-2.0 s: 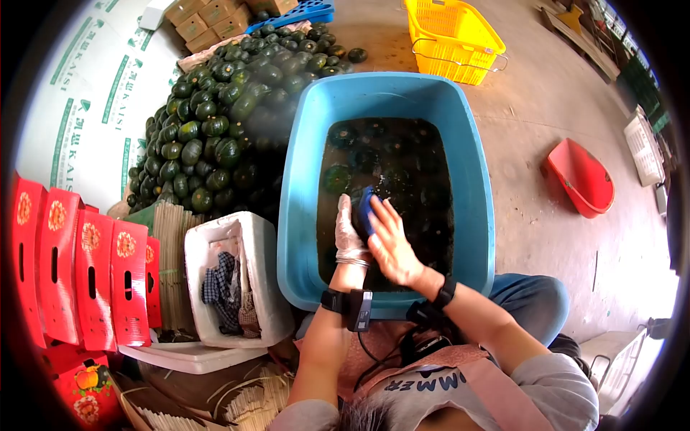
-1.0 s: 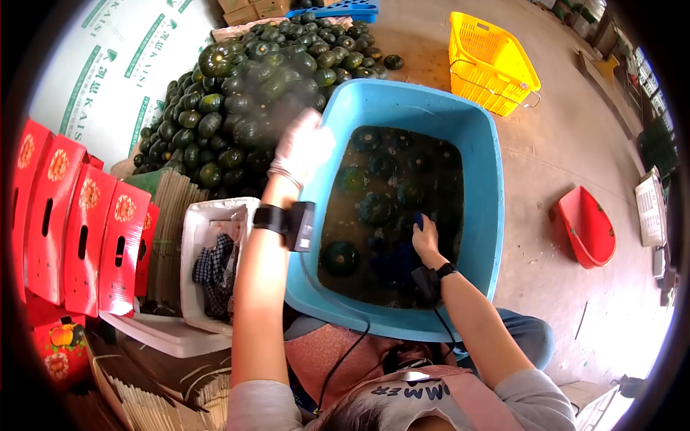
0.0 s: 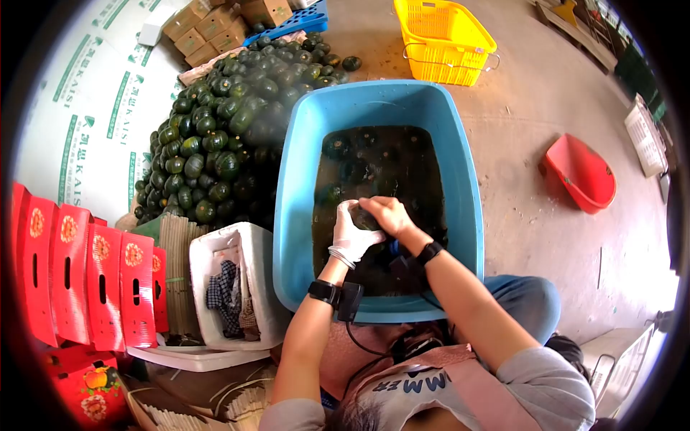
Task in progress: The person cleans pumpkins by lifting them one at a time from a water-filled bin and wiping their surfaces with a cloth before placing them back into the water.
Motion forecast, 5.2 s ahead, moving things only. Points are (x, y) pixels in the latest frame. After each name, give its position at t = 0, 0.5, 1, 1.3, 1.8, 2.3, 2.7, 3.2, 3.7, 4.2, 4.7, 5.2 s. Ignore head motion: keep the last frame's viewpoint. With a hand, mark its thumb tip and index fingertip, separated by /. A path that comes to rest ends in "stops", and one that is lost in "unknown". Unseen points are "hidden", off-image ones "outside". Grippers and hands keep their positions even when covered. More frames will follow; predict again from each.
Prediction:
blue cloth: (397, 250) (382, 251) (363, 190) (374, 234) (397, 242) (398, 259) (399, 250) (394, 226) (388, 200) (346, 199) (367, 212) (352, 202)
round striped green pumpkin: (365, 218) (359, 213) (365, 228) (351, 222) (377, 227) (387, 217) (240, 183) hidden hidden hidden hidden hidden
large glossy green pumpkin: hidden hidden hidden hidden hidden hidden hidden (353, 217) (355, 197) (355, 232) (348, 224) (353, 233)
left hand: (384, 225)/(356, 200) (333, 201)/(335, 188) (357, 209)/(354, 198) (323, 209)/(330, 191) (383, 225)/(371, 202) (393, 228)/(364, 198) (235, 183)/(246, 172) (349, 200)/(323, 189) (338, 177)/(359, 183) (338, 207)/(344, 201) (324, 204)/(348, 199) (336, 209)/(357, 203)
right hand: (365, 199)/(362, 198) (389, 208)/(376, 205) (363, 199)/(360, 193) (369, 198)/(355, 201) (397, 194)/(379, 199) (414, 196)/(390, 205) (394, 221)/(390, 221) (387, 235)/(397, 228) (393, 203)/(390, 198) (343, 207)/(342, 201) (373, 226)/(367, 210) (359, 220)/(355, 201)

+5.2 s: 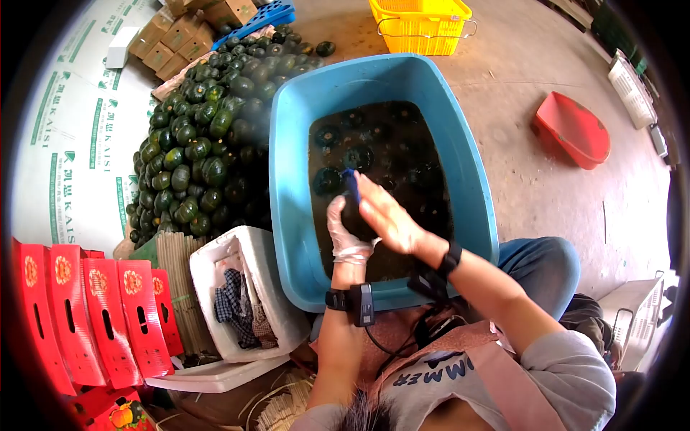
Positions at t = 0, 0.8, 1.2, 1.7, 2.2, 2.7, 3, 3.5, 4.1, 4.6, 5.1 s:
blue cloth: (353, 185) (369, 181) (374, 191) (363, 204) (377, 210) (394, 234) (377, 187) (355, 198) (405, 223) (413, 214) (418, 218)
large glossy green pumpkin: (358, 219) (362, 213) (355, 211) (347, 213) (361, 215) (368, 205) (356, 204) (369, 214) (381, 208) (391, 214) (391, 209)
left hand: (336, 195)/(356, 186) (325, 198)/(358, 186) (318, 199)/(348, 183) (318, 198)/(349, 185) (335, 195)/(351, 190) (373, 214)/(367, 188) (374, 212)/(362, 193) (387, 227)/(385, 204) (400, 224)/(374, 197) (408, 229)/(378, 201) (410, 229)/(376, 199)
right hand: (363, 203)/(355, 184) (376, 246)/(368, 186) (373, 235)/(370, 196) (372, 246)/(357, 215) (371, 178)/(357, 189) (392, 173)/(375, 179) (385, 218)/(375, 191) (371, 231)/(354, 214) (393, 167)/(376, 185) (380, 179)/(380, 191) (389, 174)/(383, 188)

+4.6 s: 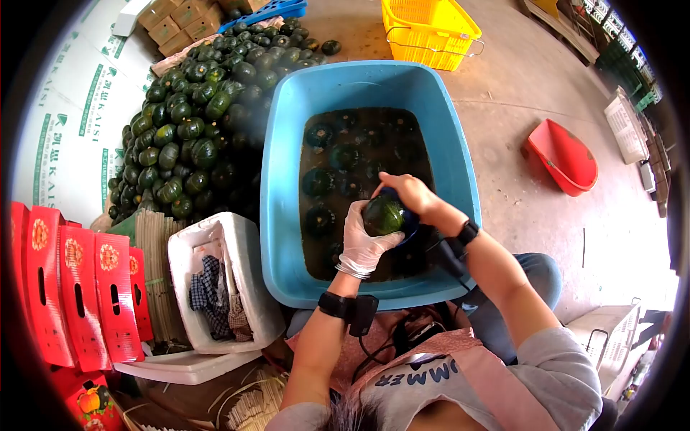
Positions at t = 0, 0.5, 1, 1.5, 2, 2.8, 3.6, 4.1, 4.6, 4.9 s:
blue cloth: (405, 218) (410, 222) (406, 239) (391, 236) (389, 241) (385, 164) (371, 218) (333, 212) (328, 223) (352, 215)
large glossy green pumpkin: (384, 215) (385, 210) (383, 208) (371, 201) (373, 202) (429, 110) (408, 211) (360, 198) (341, 212) (369, 238)
left hand: (401, 231)/(373, 201) (403, 231)/(373, 198) (395, 221)/(368, 196) (370, 207)/(366, 186) (339, 192)/(358, 181) (370, 202)/(406, 216) (372, 224)/(377, 189) (325, 194)/(339, 188) (314, 207)/(334, 190) (350, 205)/(366, 200)
right hand: (377, 179)/(374, 191) (387, 176)/(379, 189) (403, 170)/(388, 179) (405, 186)/(376, 184) (407, 185)/(388, 176) (460, 106)/(412, 90) (397, 196)/(388, 182) (355, 197)/(369, 180) (342, 230)/(351, 184) (376, 252)/(365, 214)

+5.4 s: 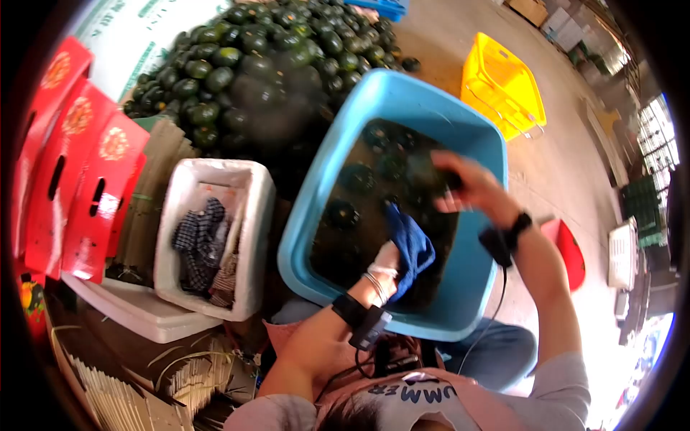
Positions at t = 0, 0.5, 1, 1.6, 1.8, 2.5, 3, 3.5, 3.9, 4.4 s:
blue cloth: (410, 248) (386, 225) (385, 220) (396, 218) (381, 214) (381, 218) (413, 228) (389, 225) (399, 218) (393, 214)
dark green ribbed pumpkin: hidden (427, 216) (415, 209) (411, 217) (412, 202) (418, 235) (429, 238) (383, 28) hidden hidden
left hand: (412, 225)/(411, 231) (382, 203)/(397, 198) (375, 194)/(398, 194) (387, 199)/(405, 190) (376, 192)/(405, 183) (393, 202)/(411, 192) (418, 221)/(418, 210) (399, 219)/(408, 210) (412, 221)/(413, 195) (382, 183)/(400, 181)
right hand: (444, 152)/(430, 156) (416, 224)/(442, 203) (406, 215)/(416, 188) (399, 236)/(409, 170) (404, 241)/(446, 177) (413, 264)/(429, 205) (422, 244)/(426, 223) (471, 127)/(451, 124) (419, 249)/(434, 223) (401, 238)/(412, 202)

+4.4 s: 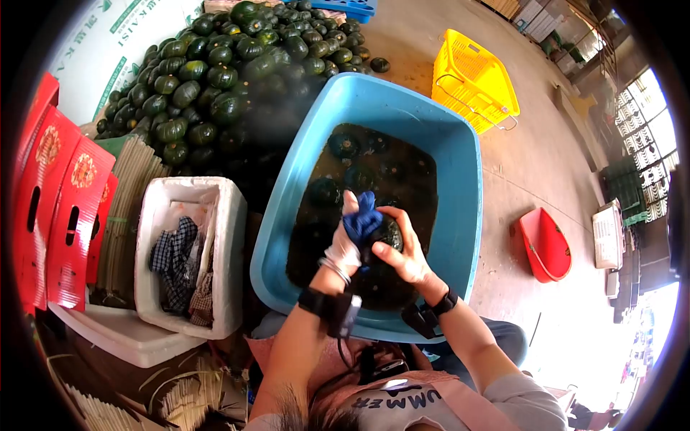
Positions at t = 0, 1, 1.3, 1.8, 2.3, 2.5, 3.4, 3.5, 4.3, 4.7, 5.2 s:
blue cloth: (362, 221) (389, 246) (363, 225) (369, 232) (396, 240) (376, 246) (352, 228) (355, 229) (361, 245) (364, 256) (364, 244)
small dark green pumpkin: (384, 236) (403, 209) (386, 225) (393, 222) (396, 281) (430, 289) hidden hidden hidden hidden hidden
left hand: (348, 191)/(367, 186) (375, 225)/(395, 213) (352, 202)/(387, 203) (357, 193)/(378, 189) (385, 217)/(406, 225) (357, 206)/(379, 214) (366, 220)/(365, 215) (371, 221)/(373, 210) (387, 223)/(390, 219) (408, 251)/(400, 211) (395, 233)/(389, 221)
right hand: (371, 246)/(380, 207) (384, 221)/(415, 184) (374, 229)/(394, 194) (377, 252)/(414, 189) (404, 296)/(396, 256) (428, 270)/(423, 266) (391, 253)/(409, 226) (396, 234)/(400, 222) (373, 232)/(392, 202) (385, 256)/(414, 193) (394, 264)/(406, 211)

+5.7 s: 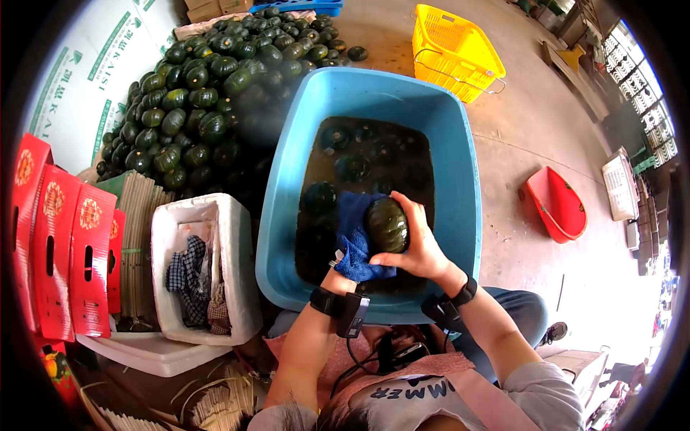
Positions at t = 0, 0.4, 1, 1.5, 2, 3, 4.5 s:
blue cloth: (359, 235) (377, 239) (371, 238) (366, 235) stops
small ribbed green pumpkin: (387, 225) (397, 231) (394, 235) (400, 224) (420, 211) hidden hidden
small dark green pumpkin: hidden hidden hidden hidden hidden (388, 205) (387, 270)
left hand: (398, 236)/(384, 199) (396, 222)/(390, 219) (404, 232)/(382, 215) (380, 207)/(379, 199) (363, 208)/(368, 203) (364, 195)/(381, 205) (385, 228)/(388, 223)
right hand: (375, 259)/(395, 190) (387, 250)/(396, 198) (382, 253)/(390, 205) (398, 242)/(397, 197) (421, 182)/(410, 188) (377, 213)/(385, 185) (394, 300)/(382, 237)

